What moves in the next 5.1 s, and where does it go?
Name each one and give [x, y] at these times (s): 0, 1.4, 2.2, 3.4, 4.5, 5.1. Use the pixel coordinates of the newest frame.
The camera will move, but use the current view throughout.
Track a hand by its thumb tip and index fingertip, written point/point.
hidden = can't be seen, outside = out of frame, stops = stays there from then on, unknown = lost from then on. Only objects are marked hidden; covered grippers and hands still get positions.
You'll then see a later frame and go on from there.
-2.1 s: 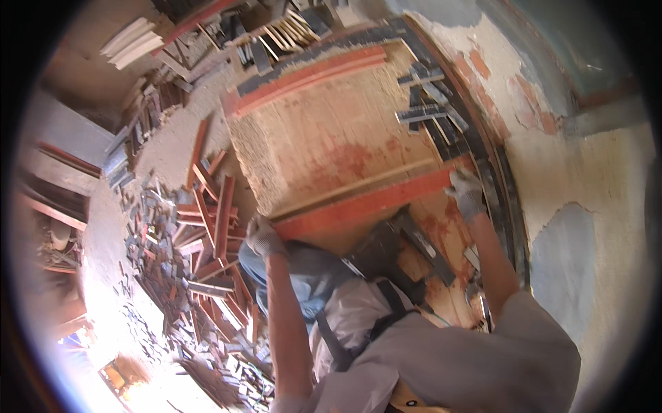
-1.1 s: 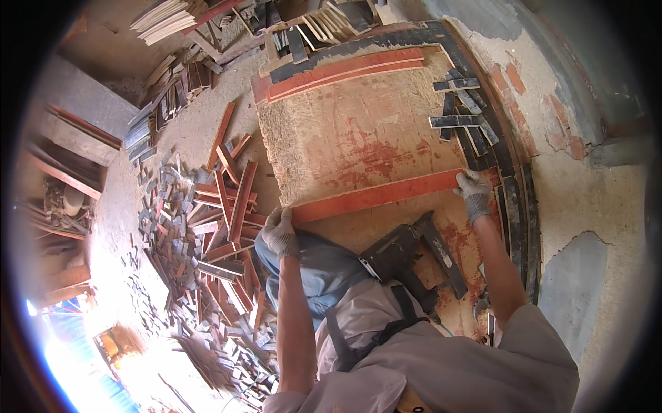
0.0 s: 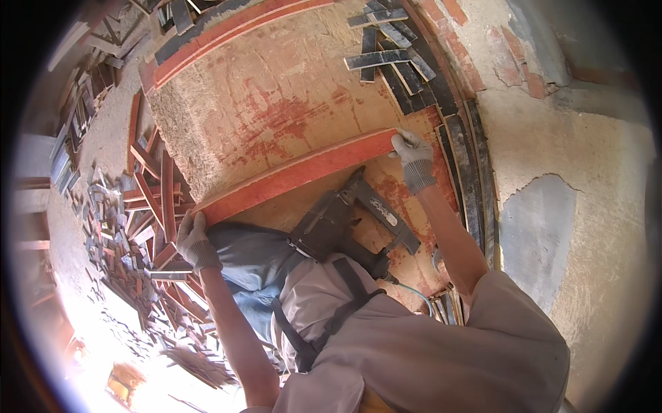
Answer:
dark gray nail gun: [339, 222] [339, 222] [339, 222] [457, 169] [423, 161] [390, 171]
left hand: [197, 214]/[191, 209] [199, 214]/[192, 211] [289, 170]/[280, 160] [299, 162]/[294, 164] [301, 163]/[295, 164] [293, 160]/[283, 158]
right hand: [394, 134]/[395, 128] [398, 136]/[399, 131] [391, 132]/[392, 134] [447, 195]/[454, 206] [415, 193]/[427, 203] [388, 202]/[399, 213]

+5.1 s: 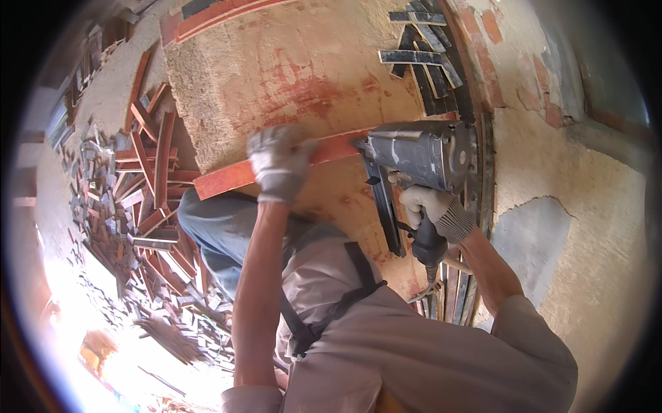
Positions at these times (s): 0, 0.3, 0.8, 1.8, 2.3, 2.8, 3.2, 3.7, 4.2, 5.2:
long red wooden slats: [305, 154] [305, 152] [324, 149] [321, 148] [323, 128] [324, 130] [324, 128] [326, 125] [326, 126] [315, 126]
dark gray nail gun: [416, 167] [417, 173] [417, 192] [388, 197] [387, 191] [343, 186] [345, 185] [311, 196] [343, 188] [388, 198]
left hand: [313, 140]/[302, 136] [197, 168]/[197, 191] [221, 176]/[228, 181] [235, 195]/[222, 176] [250, 192]/[237, 181] [264, 197]/[245, 187] [267, 197]/[247, 185] [252, 179]/[252, 178] [268, 194]/[249, 184] [225, 180]/[233, 180]
right hand: [407, 197]/[417, 210] [406, 198]/[418, 212] [402, 214]/[407, 233] [369, 220]/[365, 226] [369, 220]/[374, 235] [332, 213]/[344, 231] [331, 217]/[327, 209] [307, 226]/[320, 237] [330, 221]/[340, 234] [368, 223]/[381, 192]

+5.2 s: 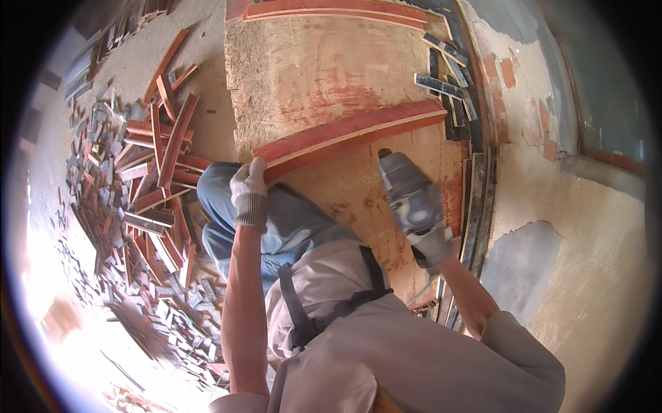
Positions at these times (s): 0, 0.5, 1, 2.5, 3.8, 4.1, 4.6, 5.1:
long red wooden slats: [350, 132] [180, 165] [201, 191] hidden hidden hidden hidden hidden
dark gray nail gun: [412, 201] [374, 216] [379, 210] stops
long red and mauve wooden slats: [336, 9] [336, 9] [337, 0] [360, 150] [383, 158] [380, 159] [375, 160] [368, 152]
left hand: [259, 161]/[263, 164] [147, 181]/[134, 188] [322, 160]/[300, 127] [256, 158]/[245, 152] [233, 149]/[230, 152] [234, 150]/[230, 153] [242, 154]/[233, 148] [230, 153]/[224, 149]
right hand: [393, 221]/[407, 195] [395, 182]/[401, 167] [360, 20]/[361, 6] [428, 126]/[434, 124] [442, 153]/[443, 144] [438, 155]/[438, 147] [433, 153]/[431, 152] [424, 152]/[426, 147]

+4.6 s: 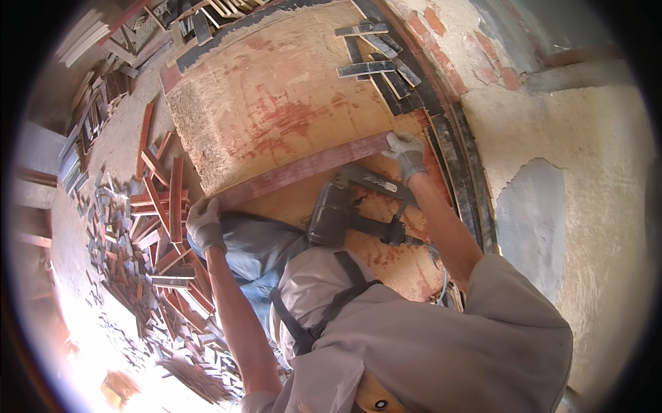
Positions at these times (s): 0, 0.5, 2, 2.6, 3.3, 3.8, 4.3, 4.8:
dark gray nail gun: [343, 210] [343, 210] [343, 210] [343, 210] [343, 210] [413, 193] [431, 141] [430, 139]
left hand: [214, 200]/[208, 197] [205, 202]/[202, 200] [253, 181]/[230, 164] [314, 162]/[306, 151] [311, 153]/[304, 153] stops
right hand: [389, 134]/[389, 134] [380, 137]/[383, 132] [381, 133]/[383, 135] [381, 134]/[382, 137] [372, 210]/[376, 175] [405, 225]/[398, 208] [428, 173]/[438, 181] [427, 169]/[435, 184]

